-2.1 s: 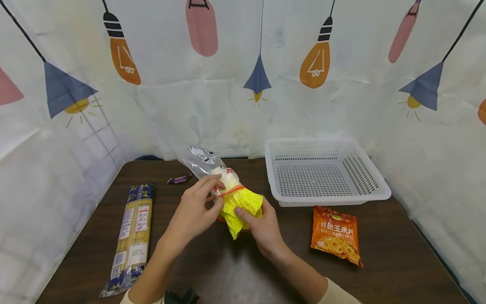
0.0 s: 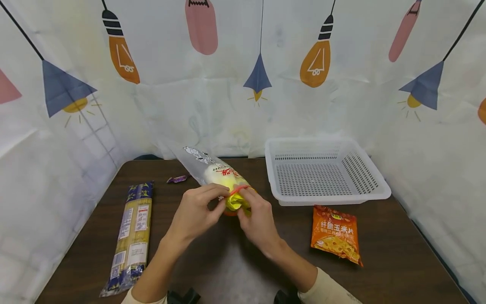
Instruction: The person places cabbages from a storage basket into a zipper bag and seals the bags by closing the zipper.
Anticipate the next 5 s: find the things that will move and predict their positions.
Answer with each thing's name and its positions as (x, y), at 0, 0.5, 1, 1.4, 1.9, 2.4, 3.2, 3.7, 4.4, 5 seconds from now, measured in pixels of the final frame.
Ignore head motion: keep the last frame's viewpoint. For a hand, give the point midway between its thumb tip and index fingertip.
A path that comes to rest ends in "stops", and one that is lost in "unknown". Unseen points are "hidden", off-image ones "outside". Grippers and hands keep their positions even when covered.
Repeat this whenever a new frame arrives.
clear zipper bag with red seal: (216, 174) (216, 173) (214, 174) (218, 174) (225, 179) (223, 180) (215, 186) (214, 187) (214, 188) (209, 188)
yellow and white napa cabbage: (227, 186) (227, 184) (225, 184) (232, 186) (236, 192) (234, 200) (225, 207) (224, 209) (223, 207) (220, 190)
left hand: (218, 200) (222, 201) (221, 199) (222, 198) (221, 197) (219, 192) (200, 181) (195, 180) (190, 179) (174, 172)
right hand: (229, 202) (227, 195) (226, 197) (235, 201) (244, 201) (250, 200) (237, 226) (238, 226) (233, 230) (246, 201)

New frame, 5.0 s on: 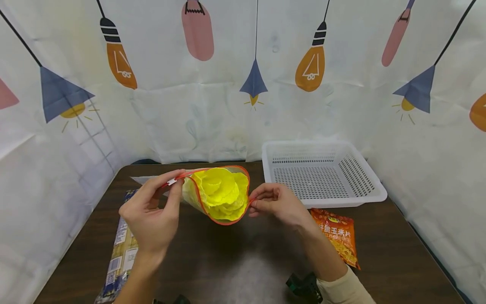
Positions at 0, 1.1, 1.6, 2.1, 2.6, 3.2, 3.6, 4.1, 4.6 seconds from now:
clear zipper bag with red seal: (205, 192) (228, 192) (228, 199) (227, 200) (228, 201) (228, 203) (229, 204) stops
yellow and white napa cabbage: (216, 193) (226, 195) (225, 206) (224, 209) (217, 209) (218, 214) (219, 215) stops
left hand: (170, 176) (165, 172) (164, 168) (163, 171) (167, 171) (166, 173) stops
right hand: (242, 204) (277, 171) (278, 171) (283, 163) (191, 174) (169, 171) (181, 172) (197, 173) (211, 174)

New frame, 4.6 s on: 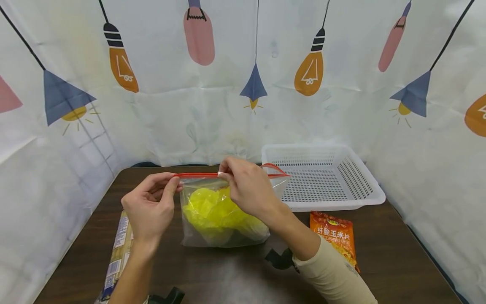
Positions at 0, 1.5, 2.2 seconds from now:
clear zipper bag with red seal: (228, 209) (217, 203) (215, 183)
yellow and white napa cabbage: (222, 216) (215, 210) (215, 188)
left hand: (167, 178) (148, 176) (151, 156)
right hand: (211, 177) (272, 172) (258, 148)

